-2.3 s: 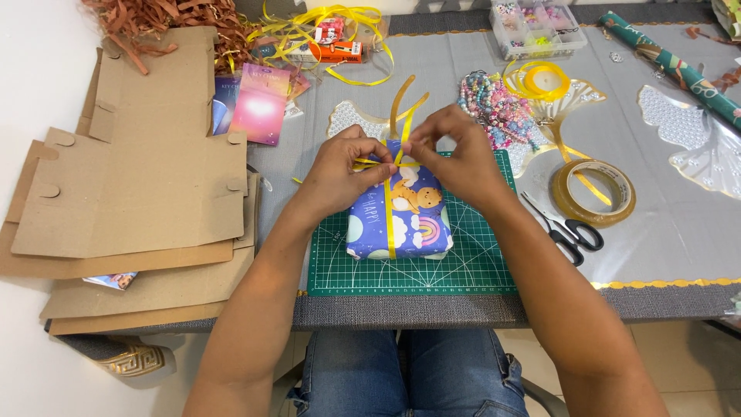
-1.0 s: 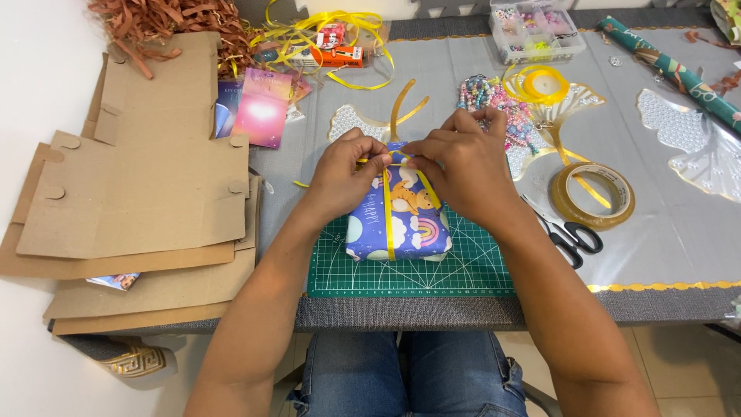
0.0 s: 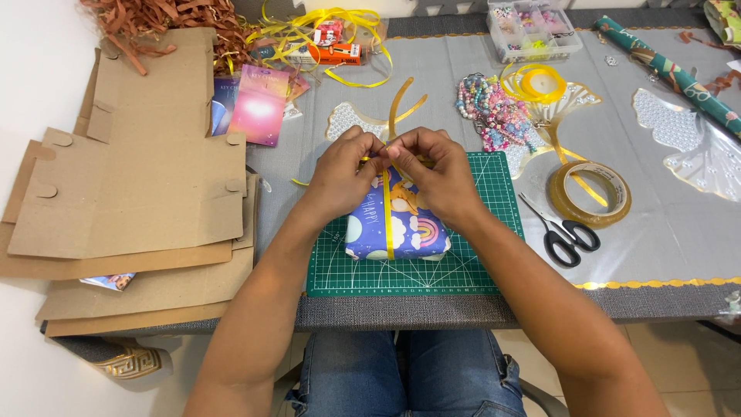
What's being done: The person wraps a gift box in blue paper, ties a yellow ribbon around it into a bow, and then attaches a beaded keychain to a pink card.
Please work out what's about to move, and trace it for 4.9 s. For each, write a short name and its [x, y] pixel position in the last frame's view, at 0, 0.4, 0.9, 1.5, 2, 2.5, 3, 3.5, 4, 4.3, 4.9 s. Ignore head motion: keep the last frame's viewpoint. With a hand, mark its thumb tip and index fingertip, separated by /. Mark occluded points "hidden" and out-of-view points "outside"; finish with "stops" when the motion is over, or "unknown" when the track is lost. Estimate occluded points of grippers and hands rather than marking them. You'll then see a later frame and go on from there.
left hand: [382, 159]/[385, 160] [381, 162]/[382, 160] [379, 164]/[378, 158] [379, 165]/[378, 159] [380, 163]/[380, 161] [378, 160]/[378, 162] [364, 164]/[357, 170] [372, 173]/[377, 175] [398, 164]/[399, 156] [399, 165]/[401, 153] [401, 159]/[400, 152]
right hand: [391, 150]/[388, 156] [390, 161]/[390, 158] [389, 160]/[397, 145] [390, 158]/[385, 156] [395, 150]/[392, 153] [393, 158]/[393, 159] [391, 158]/[396, 153] [392, 160]/[400, 152] stops

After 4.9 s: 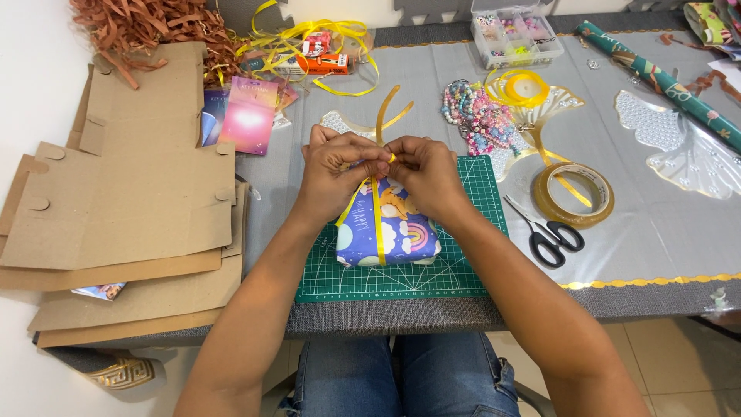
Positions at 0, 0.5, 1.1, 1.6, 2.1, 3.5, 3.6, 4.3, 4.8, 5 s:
left hand: [389, 162]/[389, 156] [388, 162]/[371, 142] [385, 158]/[354, 137] [387, 176]/[380, 169] [380, 171]/[376, 172] [373, 168]/[376, 173] stops
right hand: [381, 169]/[375, 159] [383, 168]/[377, 162] [378, 161]/[378, 158] [388, 153]/[386, 159] [385, 159]/[388, 159] [393, 174]/[389, 175] [392, 173]/[388, 175] [383, 179]/[387, 166] [378, 160]/[386, 162] [382, 163]/[388, 163]

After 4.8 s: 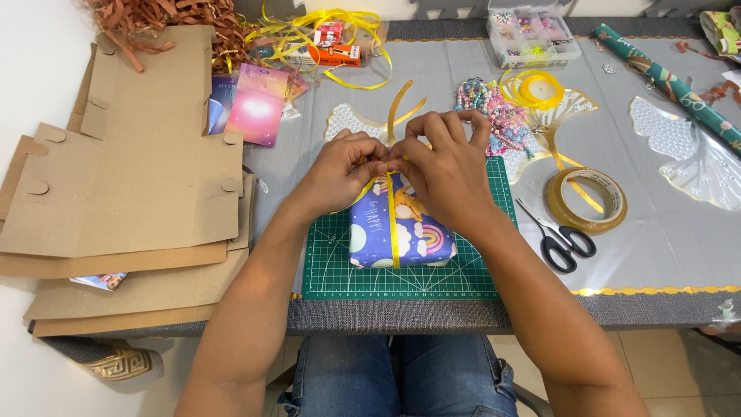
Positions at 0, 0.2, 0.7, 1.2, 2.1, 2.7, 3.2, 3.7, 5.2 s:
left hand: [386, 163]/[387, 168] [386, 162]/[387, 167] [380, 158]/[382, 163] [380, 153]/[382, 159] [377, 149]/[381, 156] [376, 158]/[379, 158] [371, 147]/[371, 154] [373, 149]/[371, 148] [370, 144]/[370, 146]
right hand: [389, 154]/[398, 157] [393, 158]/[399, 159] [397, 166]/[398, 168] [400, 167]/[403, 173] [399, 191]/[406, 195] [401, 183]/[409, 183] [396, 186]/[407, 191] [406, 199]/[415, 190] [386, 182]/[384, 184]

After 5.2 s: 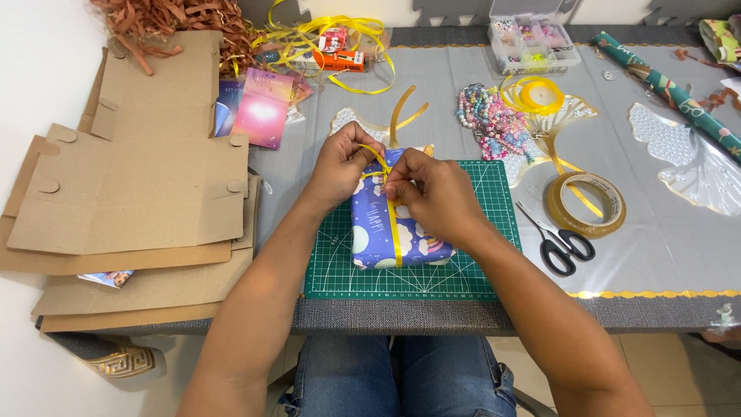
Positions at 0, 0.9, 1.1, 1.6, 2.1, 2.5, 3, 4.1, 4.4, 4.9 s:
gift box wrapped in blue patterned paper: [401, 211] [401, 211] [403, 207] [403, 170] [392, 143] [394, 143] [381, 131] [390, 124] [400, 124] [394, 137]
yellow gift ribbon with bow: [387, 171] [387, 173] [389, 174] [387, 150] [380, 140] [385, 151] [369, 135] [384, 116] [395, 125] [390, 165]
left hand: [378, 145]/[378, 147] [357, 119]/[366, 128] [401, 172]/[366, 127] [379, 140]/[339, 80] [364, 135]/[355, 103] [377, 142]/[352, 98] [349, 121]/[335, 93] [333, 110]/[349, 95] [336, 128]/[350, 87] [334, 125]/[352, 77]
right hand: [394, 182]/[392, 184] [441, 130]/[450, 149] [430, 146]/[439, 167] [405, 168]/[421, 111] [401, 163]/[431, 98] [401, 170]/[423, 99] [420, 140]/[424, 94] [402, 161]/[413, 127] [413, 164]/[420, 118] [408, 198]/[418, 130]

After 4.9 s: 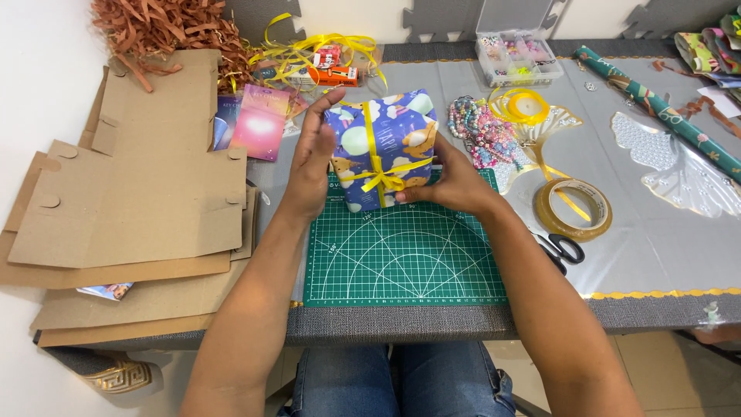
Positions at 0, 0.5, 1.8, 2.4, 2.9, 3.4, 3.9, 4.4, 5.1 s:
gift box wrapped in blue patterned paper: [382, 148] [388, 149] [419, 160] [379, 125] [384, 134] [383, 135] [392, 128] [447, 64] [460, 50]
yellow gift ribbon with bow: [380, 175] [388, 176] [413, 145] [371, 102] [373, 107] [373, 106] [384, 97] [443, 33] [456, 20]
left hand: [323, 138]/[341, 91] [337, 129]/[352, 100] [393, 188]/[365, 128] [374, 142]/[340, 126] [375, 148]/[357, 143] [374, 140]/[358, 146] [365, 137]/[323, 128] [397, 157]/[367, 122] [385, 150]/[362, 119]
right hand: [399, 206]/[407, 141] [449, 126]/[436, 83] [468, 108]/[458, 101] [406, 162]/[419, 133] [419, 140]/[423, 142] [419, 137]/[422, 145] [422, 132]/[425, 140] [467, 69]/[484, 80] [492, 42]/[503, 60]

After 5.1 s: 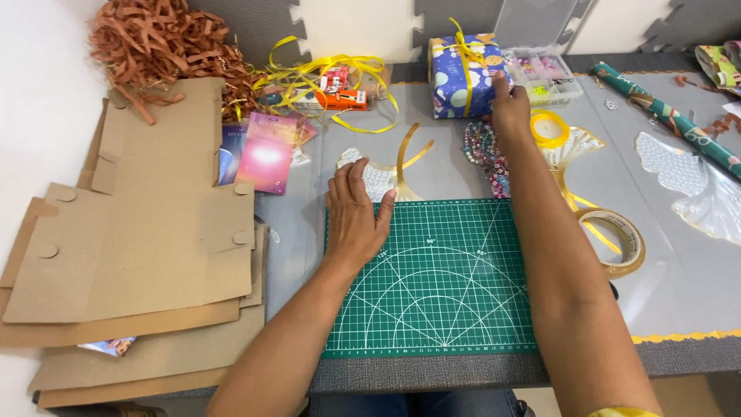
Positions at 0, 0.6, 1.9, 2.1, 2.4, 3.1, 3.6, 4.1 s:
pink card: [267, 153] [267, 153] [267, 153] [267, 153] [267, 153] [269, 148] [288, 158] [276, 143]
left hand: [391, 192]/[366, 160] [396, 200]/[373, 168] [394, 199]/[369, 168] [388, 198]/[363, 167] [369, 191]/[358, 177] [260, 178]/[218, 155] [274, 183]/[246, 177] [293, 171]/[248, 149]
right hand: [501, 72]/[511, 87] [469, 91]/[496, 76] [463, 54]/[480, 33] [389, 189]/[388, 165] [383, 223]/[387, 208] [384, 223]/[383, 203] stops

